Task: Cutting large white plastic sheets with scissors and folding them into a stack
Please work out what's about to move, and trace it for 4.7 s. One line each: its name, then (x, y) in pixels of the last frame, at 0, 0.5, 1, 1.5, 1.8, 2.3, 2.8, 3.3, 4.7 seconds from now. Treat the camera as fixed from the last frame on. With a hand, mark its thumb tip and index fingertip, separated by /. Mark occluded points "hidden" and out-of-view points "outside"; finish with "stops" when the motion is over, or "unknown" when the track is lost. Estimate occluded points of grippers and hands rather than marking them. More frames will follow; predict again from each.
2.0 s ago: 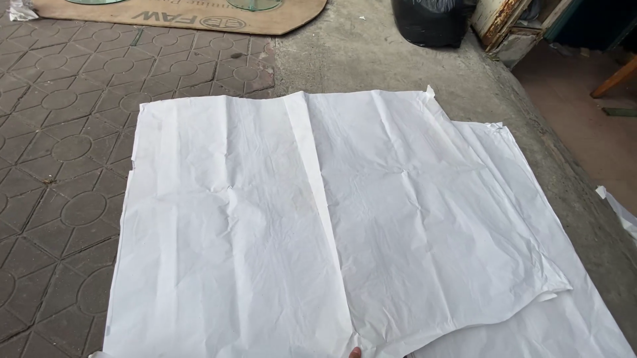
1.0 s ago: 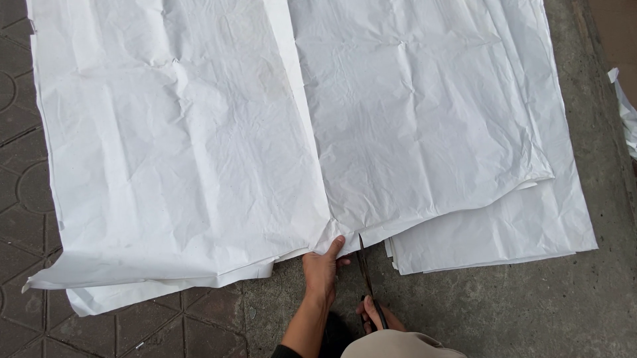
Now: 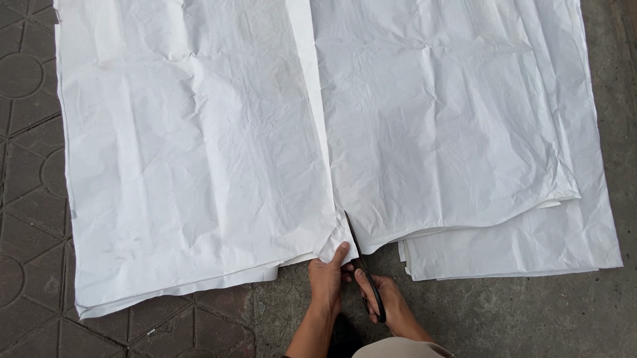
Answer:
black-handled scissors: (363, 268) (359, 250) (354, 232) (350, 212) (346, 191) (342, 173) (338, 152) (332, 135) (324, 105)
large white plastic sheet: (309, 127) (307, 118) (308, 117) (309, 115) (312, 113) (319, 114) (318, 113) (319, 110) (314, 102)
left hand: (346, 243)/(344, 252) (346, 242)/(340, 266) (346, 243)/(341, 259) (348, 243)/(348, 254) (351, 245)/(349, 257) (353, 247)/(349, 260) stops
right hand: (357, 269)/(364, 296) (351, 250)/(356, 278) (345, 230)/(354, 258) (339, 210)/(347, 240) (337, 189)/(338, 219) (331, 171)/(339, 197) (325, 149)/(338, 167) (318, 129)/(333, 151) (315, 103)/(324, 133)

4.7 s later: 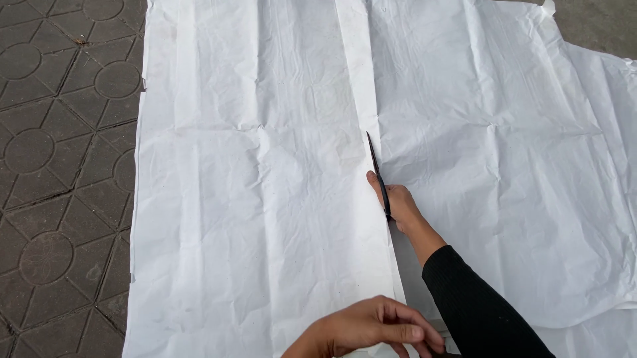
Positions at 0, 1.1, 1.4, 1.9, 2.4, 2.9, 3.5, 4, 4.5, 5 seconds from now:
black-handled scissors: (379, 179) (377, 156) (375, 142) (371, 132) (372, 116) (368, 100) (366, 85) (363, 70) (359, 59) (359, 52)
right hand: (371, 176)/(377, 205) (371, 155)/(376, 181) (366, 143)/(383, 167) (362, 134)/(376, 154) (363, 117)/(375, 136) (359, 100)/(369, 121) (356, 83)/(364, 105) (354, 67)/(359, 92) (350, 56)/(359, 80) (350, 49)/(357, 74)

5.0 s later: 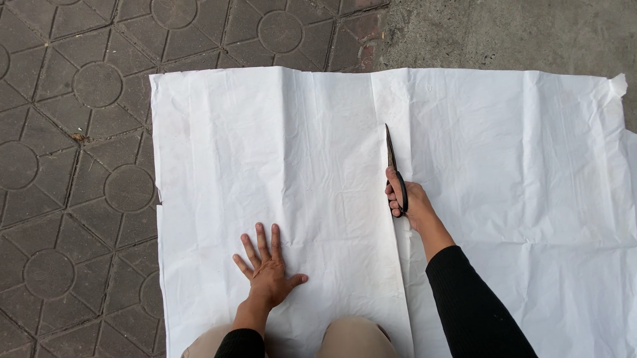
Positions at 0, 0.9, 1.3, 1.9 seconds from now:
black-handled scissors: (394, 170) (396, 145) (393, 138) (394, 132)
right hand: (384, 167)/(389, 192) (386, 142)/(390, 170) (383, 134)/(389, 162) (382, 126)/(388, 155)

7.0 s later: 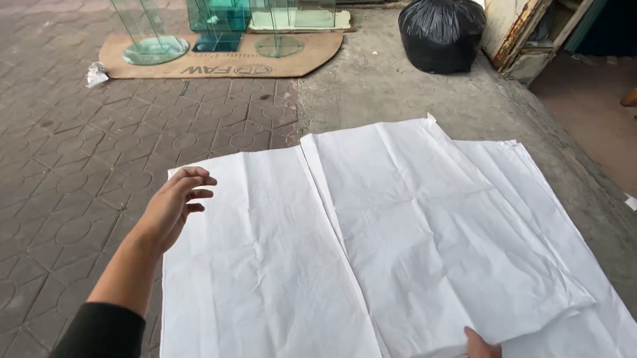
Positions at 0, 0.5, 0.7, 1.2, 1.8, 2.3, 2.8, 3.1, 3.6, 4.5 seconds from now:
large white plastic sheet: (433, 229) (420, 197) (428, 236) (389, 248) (341, 252) (319, 271) (318, 265) (318, 265) (317, 262) (408, 268)
left hand: (205, 185)/(209, 181) (325, 315)/(325, 314) (340, 290)/(335, 289) (313, 328)/(308, 326) (231, 308)/(233, 306) outside (227, 351)/(233, 357) outside (212, 344)/(226, 357) (215, 305)/(217, 308)
right hand: (472, 326)/(491, 345) (506, 245)/(502, 244) (449, 318)/(450, 318) outside outside (436, 355)/(440, 350) outside outside outside/(308, 356) outside

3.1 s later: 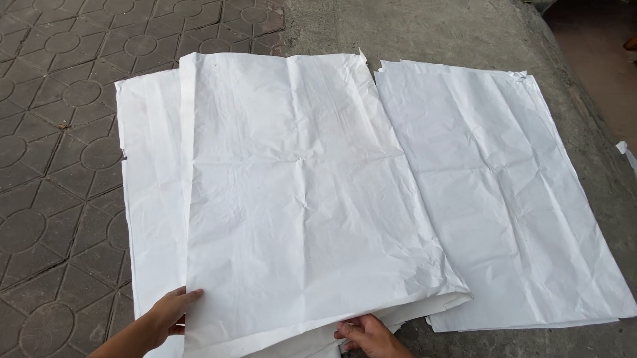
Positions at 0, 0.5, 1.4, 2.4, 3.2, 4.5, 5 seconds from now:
large white plastic sheet: (307, 194) (305, 190) (404, 198) (358, 226) (341, 232) hidden (383, 219)
left hand: (200, 289)/(206, 294) (188, 273)/(205, 287) (189, 233)/(191, 237) (98, 352)/(60, 346) outside unknown
right hand: (340, 322)/(337, 319) (310, 325)/(296, 285) (589, 310)/(585, 308) (522, 276)/(528, 283) outside outside unknown

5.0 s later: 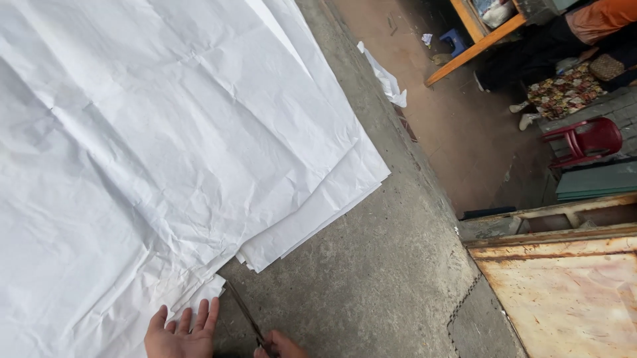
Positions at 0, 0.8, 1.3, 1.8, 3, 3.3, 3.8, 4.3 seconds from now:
black-handled scissors: (313, 302) (270, 311) (258, 299) (255, 300) (229, 266) (224, 262) (214, 245) (201, 223)
large white plastic sheet: (149, 154) (93, 200) (88, 214) (88, 211) (91, 197) (91, 192) (95, 189) (97, 174)
left hand: (172, 309)/(179, 322) (205, 286)/(214, 287) (206, 290)/(221, 296) (207, 286)/(218, 296) (211, 286)/(219, 304) stops

